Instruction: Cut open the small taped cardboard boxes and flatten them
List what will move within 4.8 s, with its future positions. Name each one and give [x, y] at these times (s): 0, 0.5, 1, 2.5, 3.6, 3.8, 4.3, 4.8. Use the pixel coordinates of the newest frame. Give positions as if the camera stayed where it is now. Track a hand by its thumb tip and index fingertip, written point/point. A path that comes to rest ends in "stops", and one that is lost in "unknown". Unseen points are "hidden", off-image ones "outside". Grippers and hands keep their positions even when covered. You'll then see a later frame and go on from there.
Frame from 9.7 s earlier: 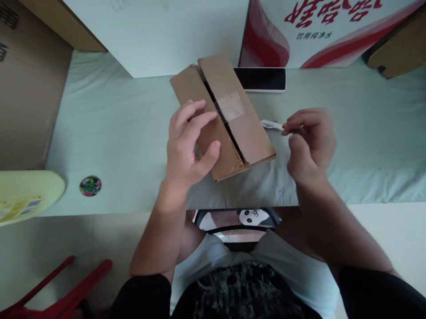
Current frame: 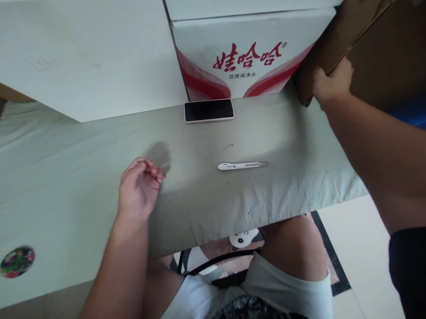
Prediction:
small brown cardboard box with clear tape: [329, 49] [315, 53] [272, 113] stops
narrow brown cardboard box with tabbed flaps: [12, 93] [12, 93] [12, 93] outside [89, 215] [116, 200] [131, 192] [151, 181]
left hand: [154, 165]/[149, 168] [139, 164]/[138, 171] [134, 163]/[132, 171] outside [53, 187]/[25, 162] [33, 194]/[16, 167] [23, 186]/[73, 174] [49, 181]/[82, 175]
right hand: [316, 70]/[320, 52] [308, 86]/[311, 73] [277, 121]/[277, 111] outside [192, 248]/[185, 241] [208, 215]/[196, 213] [204, 219]/[202, 227] [194, 209]/[199, 162]

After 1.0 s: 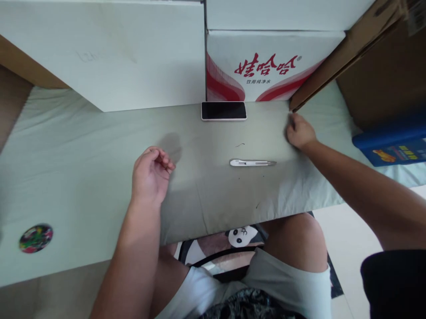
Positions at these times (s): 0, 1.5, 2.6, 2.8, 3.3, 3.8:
narrow brown cardboard box with tabbed flaps: [28, 68] outside [154, 180] [164, 173] [164, 172] [176, 166]
left hand: [161, 150]/[159, 156] outside [104, 160]/[83, 136] [94, 162]/[79, 139] [85, 155]/[114, 152] [104, 153]/[122, 153]
right hand: [284, 125]/[284, 116] outside [225, 217]/[215, 213] [233, 196]/[222, 193] [235, 194]/[231, 203] [215, 193]/[223, 151]

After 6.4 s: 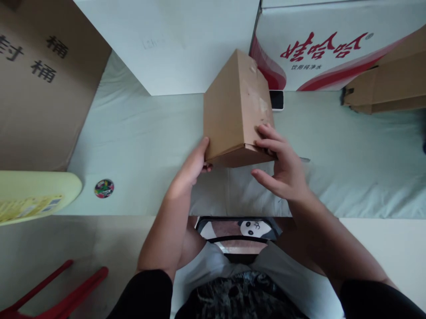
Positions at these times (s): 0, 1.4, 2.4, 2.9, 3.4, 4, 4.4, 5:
narrow brown cardboard box with tabbed flaps: [238, 111] [206, 151] [238, 165] [245, 164] [244, 165] stops
white utility knife: [304, 159] [304, 159] [351, 122] [323, 145] [279, 180] hidden hidden [297, 198]
left hand: [210, 134]/[213, 154] [184, 131]/[166, 112] [217, 141]/[207, 118] [223, 142]/[211, 121] [231, 163]/[214, 120] [235, 163]/[223, 121] stops
right hand: [250, 172]/[252, 143] [254, 166]/[244, 165] [371, 109]/[365, 93] unknown

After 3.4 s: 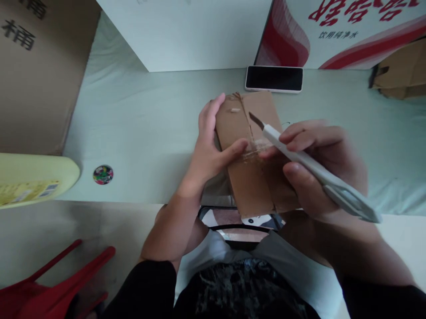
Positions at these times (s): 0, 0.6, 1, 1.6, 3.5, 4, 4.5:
white utility knife: [314, 170] hidden hidden [332, 192] [316, 188] [326, 199] [319, 199]
left hand: [242, 150]/[223, 97] [247, 150]/[234, 99] [245, 151]/[234, 101] [246, 152]/[233, 102] [245, 149]/[235, 106] [247, 150]/[234, 111] [248, 148]/[234, 112]

